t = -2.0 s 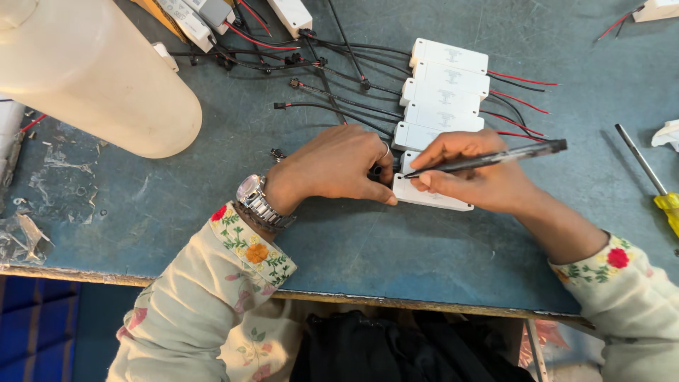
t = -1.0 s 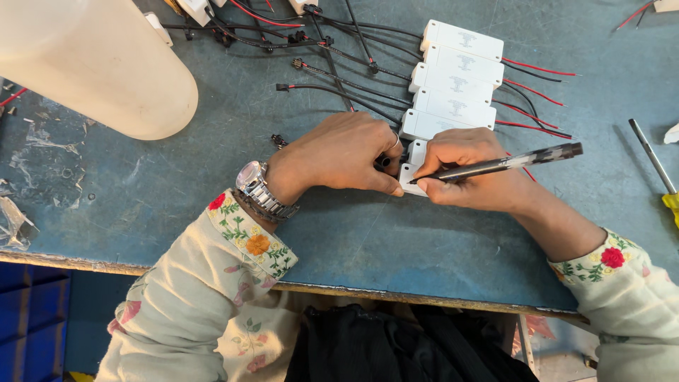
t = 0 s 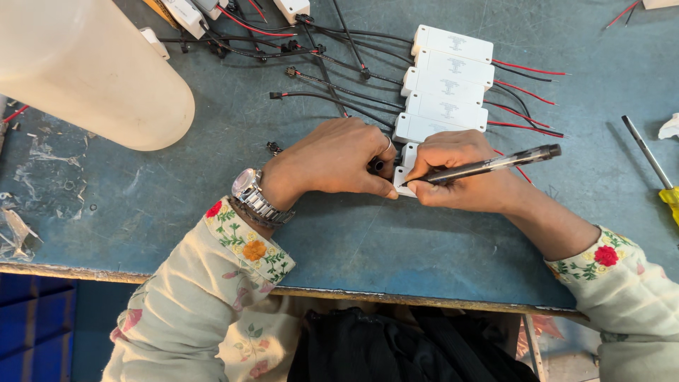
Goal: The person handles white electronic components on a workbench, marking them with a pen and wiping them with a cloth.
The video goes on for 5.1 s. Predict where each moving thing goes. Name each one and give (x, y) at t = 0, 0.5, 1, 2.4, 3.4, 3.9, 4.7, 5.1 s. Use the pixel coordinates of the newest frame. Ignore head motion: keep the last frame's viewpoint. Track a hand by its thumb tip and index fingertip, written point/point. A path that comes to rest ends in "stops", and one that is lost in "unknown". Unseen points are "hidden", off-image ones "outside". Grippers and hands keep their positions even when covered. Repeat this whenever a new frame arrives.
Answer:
black marker pen: (483, 167) (483, 164) (482, 165) (496, 137) (488, 137) (491, 132) (491, 133) (509, 114)
black pen cap: (377, 164) (376, 165) (376, 166) (370, 144) stops
left hand: (389, 197)/(377, 179) (388, 197)/(378, 179) (387, 198)/(376, 179) (387, 157)/(388, 151) (386, 156)/(394, 151) (387, 157)/(393, 150) (388, 157)/(394, 150) (390, 157)/(386, 147)
right hand: (416, 189)/(419, 182) (416, 187)/(421, 180) (416, 187)/(421, 179) (428, 158)/(434, 152) (421, 160)/(428, 153) (424, 157)/(431, 151) (425, 153)/(431, 148) (436, 144)/(442, 141)

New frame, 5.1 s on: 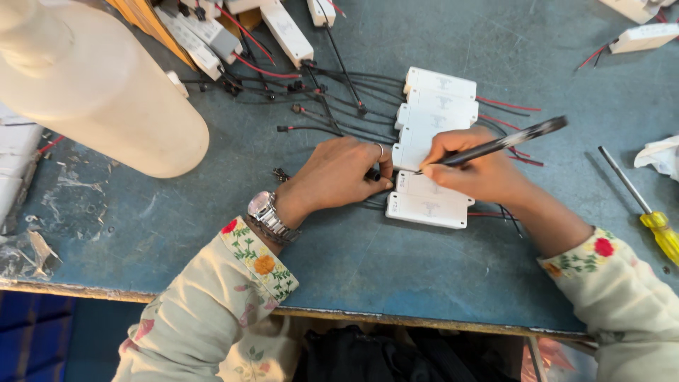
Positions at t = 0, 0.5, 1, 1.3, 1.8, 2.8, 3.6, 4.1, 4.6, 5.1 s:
black marker pen: (493, 146) (481, 133) (484, 125) (479, 130) (479, 136) (472, 137) stops
left hand: (388, 184)/(384, 175) (380, 160)/(388, 154) (381, 160)/(389, 152) (383, 163)/(390, 156) stops
right hand: (429, 173)/(435, 170) (420, 158)/(424, 153) (417, 144)/(419, 142) (414, 152)/(419, 149) (416, 156)/(426, 154) (417, 163)/(418, 161) (417, 164)/(419, 161) (414, 160)/(420, 156) stops

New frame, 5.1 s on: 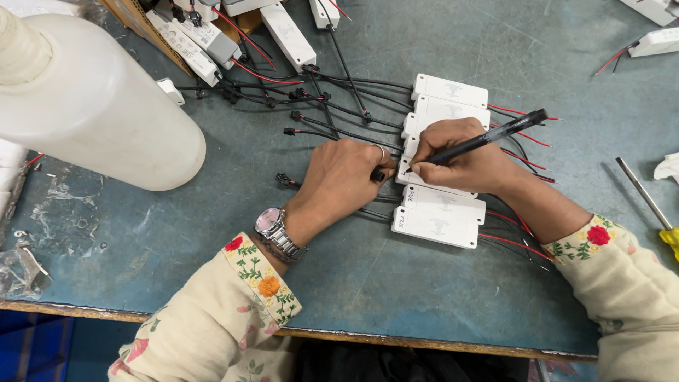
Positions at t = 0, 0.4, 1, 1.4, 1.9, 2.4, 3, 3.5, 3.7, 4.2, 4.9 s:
black marker pen: (478, 141) (523, 157) (467, 204) (468, 226) (394, 174) (400, 163) (416, 138) (386, 95) (386, 128) (395, 128) (396, 126)
black pen cap: (378, 175) (369, 164) (384, 178) hidden hidden hidden hidden hidden hidden hidden hidden
white cloth: (668, 168) (668, 168) (668, 168) (668, 168) (668, 168) (678, 145) (453, 150) (449, 131) (449, 121) (457, 122) (471, 125)
white wired driver module: (445, 205) (445, 205) (445, 205) (445, 205) (445, 205) (445, 205) (445, 205) (429, 191) (420, 195) stops
white wired driver module: (436, 176) (439, 181) (439, 181) (439, 181) (439, 181) (439, 181) (431, 177) (426, 154) (423, 149) stops
left hand: (388, 172)/(389, 165) (378, 161)/(391, 130) (386, 175)/(406, 144) (402, 195)/(413, 148) (371, 146)/(391, 133) (385, 153)/(401, 150) (391, 155)/(392, 144) (359, 119)/(365, 103) (367, 140)/(369, 125) (373, 140)/(369, 129) (374, 140)/(368, 126)
right hand: (420, 167)/(426, 165) (463, 156)/(461, 147) (428, 197)/(427, 185) (416, 207)/(424, 206) outside outside/(671, 102) (406, 178)/(405, 167) (413, 145)/(399, 137) (408, 146)/(400, 134) (406, 163)/(394, 148) (403, 166)/(395, 145)

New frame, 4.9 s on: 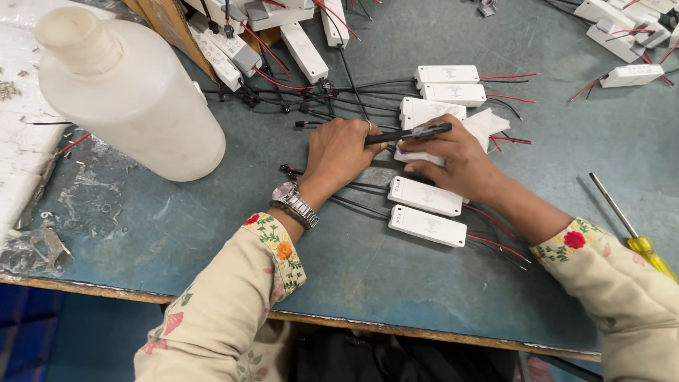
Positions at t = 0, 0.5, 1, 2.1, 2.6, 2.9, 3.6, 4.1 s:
black marker pen: (403, 135) (398, 123) (399, 130) (390, 133) (392, 134) (393, 138) (485, 73) (373, 143)
white cloth: (474, 129) (476, 130) (475, 133) (563, 154) (551, 170) (576, 156) (447, 190) (420, 247)
left hand: (384, 146)/(379, 134) (383, 145)/(373, 133) (381, 146)/(374, 134) (382, 143)/(372, 136) (384, 143)/(375, 136) (382, 147)/(374, 139) (461, 113)/(444, 114) (374, 167)/(380, 182)
right hand: (409, 169)/(403, 150) (413, 150)/(414, 140) (407, 167)/(402, 154) (585, 124)/(601, 97) (598, 174)/(597, 163) (607, 142)/(604, 123) (493, 115)/(472, 115) (463, 165)/(422, 161)

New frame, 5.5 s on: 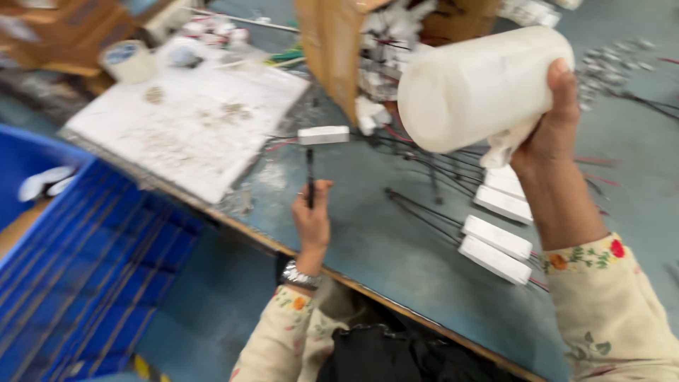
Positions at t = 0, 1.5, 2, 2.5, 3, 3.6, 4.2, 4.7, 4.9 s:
black marker pen: (311, 180) (489, 163) (491, 166) (492, 165) (491, 166) (491, 167) (492, 166) (433, 146) (517, 186)
white cloth: (505, 146) (575, 226) (500, 206) (500, 207) (501, 205) (500, 207) (509, 211) (456, 164) (449, 151)
translucent plastic bottle: (483, 89) outside stops
white wired driver module: (504, 206) (512, 193) (508, 196) (507, 198) (508, 198) (507, 200) (507, 200) (503, 210) (503, 210)
left hand: (319, 183)/(331, 188) (487, 200)/(489, 179) (484, 203)/(487, 182) (481, 204)/(486, 183) (482, 205)/(486, 183) (482, 204)/(486, 184) (480, 205)/(485, 185) (434, 131)/(437, 108) (487, 187)/(491, 143)
right hand: (568, 71)/(529, 48) (572, 184)/(562, 171) (497, 202)/(486, 187) (506, 203)/(485, 189) (506, 202)/(485, 189) (503, 203)/(481, 189) (510, 205)/(489, 191) (474, 148)/(474, 119) (514, 196)/(490, 193)

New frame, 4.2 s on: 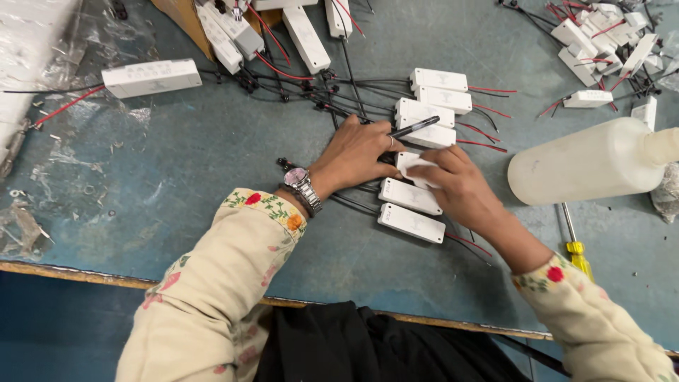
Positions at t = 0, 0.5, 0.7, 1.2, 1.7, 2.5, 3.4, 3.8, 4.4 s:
black marker pen: (411, 129) (350, 116) (455, 171) (471, 161) (484, 154) (474, 155) stops
white cloth: (420, 173) (370, 127) (361, 109) stops
left hand: (399, 178)/(402, 152) (350, 92)/(353, 55) (425, 177)/(426, 113) (398, 194)/(386, 155) (402, 175)/(406, 150) (403, 177)/(407, 154) stops
right hand: (431, 178)/(411, 164) (401, 116)/(399, 72) (451, 182)/(419, 174) (578, 281)/(547, 271) (440, 149)/(434, 147) (419, 162)/(432, 164) stops

